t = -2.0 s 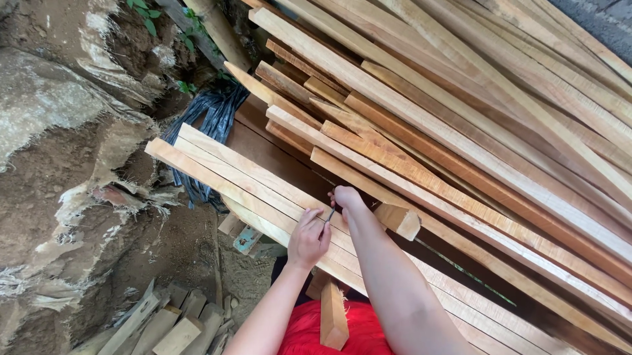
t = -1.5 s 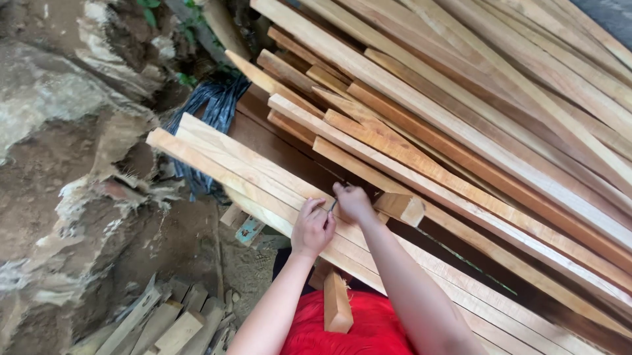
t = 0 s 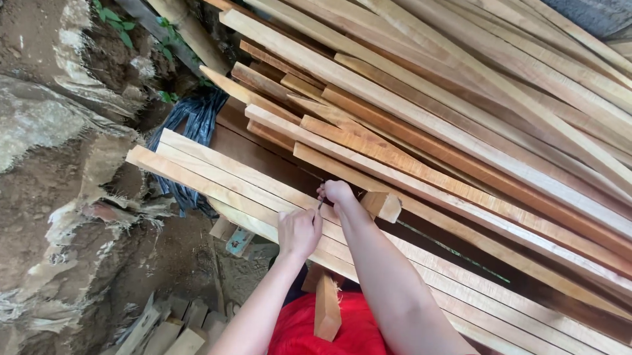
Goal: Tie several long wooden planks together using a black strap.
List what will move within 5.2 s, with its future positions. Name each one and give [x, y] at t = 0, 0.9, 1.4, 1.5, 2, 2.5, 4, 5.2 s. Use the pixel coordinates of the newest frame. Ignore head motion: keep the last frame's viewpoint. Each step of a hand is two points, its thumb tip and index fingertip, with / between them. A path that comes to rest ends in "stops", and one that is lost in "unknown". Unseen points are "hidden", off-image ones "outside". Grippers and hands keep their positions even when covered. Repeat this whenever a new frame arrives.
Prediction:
black strap: [320, 204] [318, 211] [313, 228] [310, 226] [307, 224] [315, 215] [322, 202] [325, 202]
left hand: [319, 214]/[315, 224] [307, 225]/[306, 249] [297, 254]/[296, 272] [295, 255]/[293, 273] [287, 246]/[288, 264] [305, 169]/[299, 167] [319, 197]/[317, 195] [319, 175]/[314, 182]
right hand: [326, 185]/[321, 189] [327, 182]/[322, 187] [328, 185]/[323, 190] [327, 186]/[323, 191] [320, 174]/[317, 185] [317, 193]/[316, 195] [324, 199]/[322, 191] [331, 215]/[338, 218]

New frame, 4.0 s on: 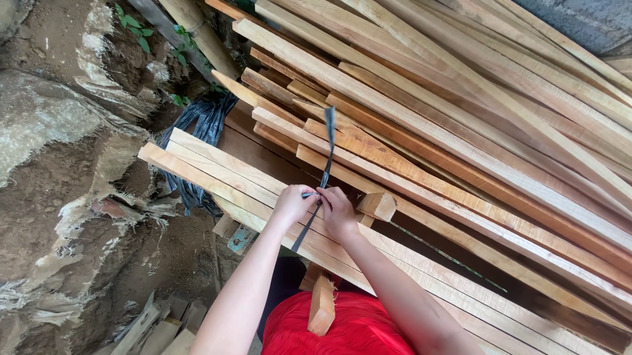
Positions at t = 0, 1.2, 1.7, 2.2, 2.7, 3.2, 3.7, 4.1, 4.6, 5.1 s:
black strap: [319, 200] [322, 201] [323, 203] [317, 206] [319, 209] [318, 207] [322, 207] [325, 204] [328, 184] [324, 198]
left hand: [317, 195]/[315, 194] [317, 174]/[312, 181] [326, 176]/[318, 180] [318, 178]/[322, 191] [320, 179]/[316, 187] [325, 184]/[318, 186] [323, 195]/[318, 195] [326, 195]/[323, 192] [322, 200]/[320, 199] [322, 192]/[318, 193]
right hand: [321, 197]/[319, 189] [327, 213]/[334, 216] [329, 215]/[333, 215] [329, 204]/[325, 205] [323, 218]/[323, 226] [317, 194]/[322, 188] [328, 179]/[322, 185] [329, 177]/[322, 184] [327, 180]/[321, 188] [326, 171]/[323, 178]

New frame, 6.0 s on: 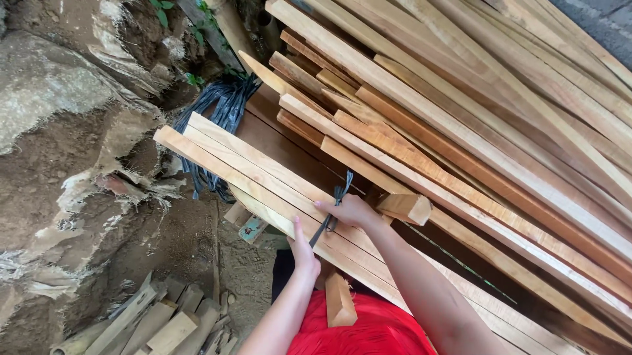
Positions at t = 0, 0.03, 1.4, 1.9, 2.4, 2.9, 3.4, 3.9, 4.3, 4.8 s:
black strap: [331, 215] [331, 215] [345, 192] [342, 194] [330, 214] stops
left hand: [294, 219]/[295, 222] [295, 220]/[296, 222] [343, 198]/[341, 199] [340, 199]/[338, 200] [297, 222]/[269, 230] [297, 227]/[300, 223] stops
right hand: [317, 207]/[340, 219] [317, 207]/[339, 218] [348, 174]/[342, 181] [346, 175]/[340, 181] [322, 210]/[340, 209] [311, 207]/[324, 210] [311, 206]/[324, 211] [318, 205]/[329, 214] [311, 189]/[316, 192] [284, 186]/[301, 177]

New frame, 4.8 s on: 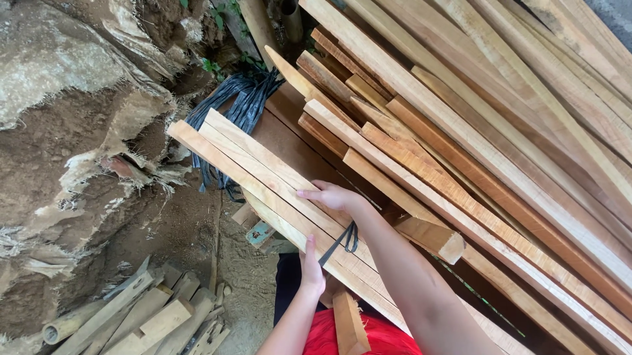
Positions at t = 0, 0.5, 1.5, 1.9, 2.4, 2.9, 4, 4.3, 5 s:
bundle of long pale wooden planks: [420, 314] [423, 309] [430, 322] [430, 310] [430, 310] [430, 310] [430, 310] [430, 310] [434, 306]
black strap: hidden hidden hidden hidden [239, 184] [248, 204] [419, 280] [424, 295] [463, 324]
left hand: [309, 239]/[309, 233] [308, 237]/[308, 230] [315, 223]/[328, 226] [269, 214]/[275, 215] [227, 182]/[234, 169] [234, 184]/[240, 167] [328, 243]/[327, 221] [326, 237]/[323, 214] [466, 312]/[454, 280]
right hand: [298, 194]/[313, 184] [339, 205]/[362, 186] [338, 213]/[358, 221] [300, 212]/[314, 194] [249, 173]/[251, 176] [251, 198]/[251, 194] [432, 339]/[440, 328] [436, 351]/[442, 337] [458, 342]/[437, 346]

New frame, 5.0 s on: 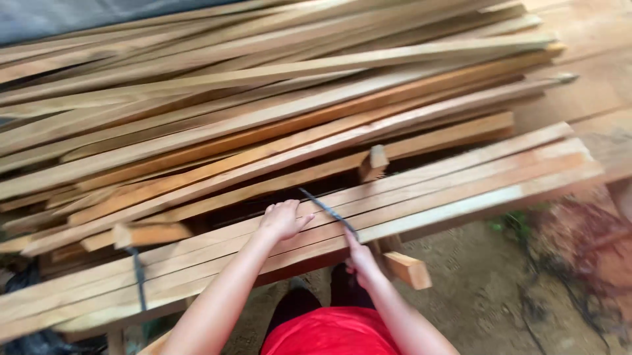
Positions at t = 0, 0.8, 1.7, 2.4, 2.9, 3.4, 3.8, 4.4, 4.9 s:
bundle of long pale wooden planks: [283, 240] [282, 248] [292, 238] [299, 236] [289, 240] stops
black strap: [341, 219] [352, 230] [370, 229] [372, 231] [369, 238] [372, 239] [369, 238] [359, 238] [347, 239]
left hand: [312, 216]/[297, 206] [343, 220]/[322, 216] [357, 235]/[343, 208] [353, 223]/[339, 206] [352, 235]/[333, 208] [336, 268]/[338, 208] stops
right hand: [348, 233]/[346, 250] [348, 239]/[337, 252] [368, 234]/[354, 240] [370, 238]/[358, 241] [364, 248]/[354, 246] [371, 251]/[357, 253] [366, 249]/[353, 253] [344, 240]/[345, 245] [344, 205]/[341, 208]

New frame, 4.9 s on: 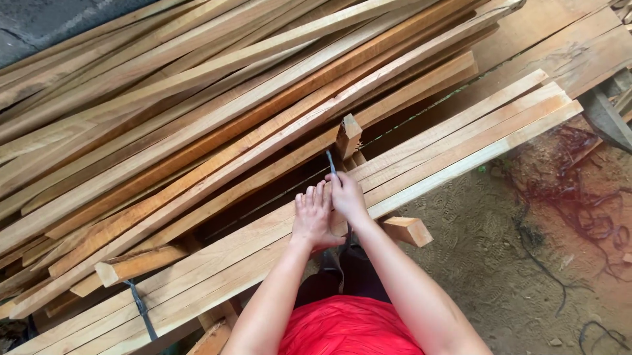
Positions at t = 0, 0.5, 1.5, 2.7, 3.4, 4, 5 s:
black strap: [346, 212] [362, 208] hidden [319, 176] [327, 195] [328, 200] [306, 181]
left hand: [343, 243]/[327, 187] [344, 239]/[330, 182] [346, 236]/[331, 181] [315, 177]/[316, 172] [333, 211]/[336, 203] [314, 174]/[304, 183] [314, 183]/[312, 184]
right hand: [334, 179]/[332, 183] [359, 216]/[359, 216] [341, 240]/[337, 239] [342, 250]/[343, 253] [330, 219]/[338, 202] [326, 199]/[325, 193] [325, 210]/[331, 200]

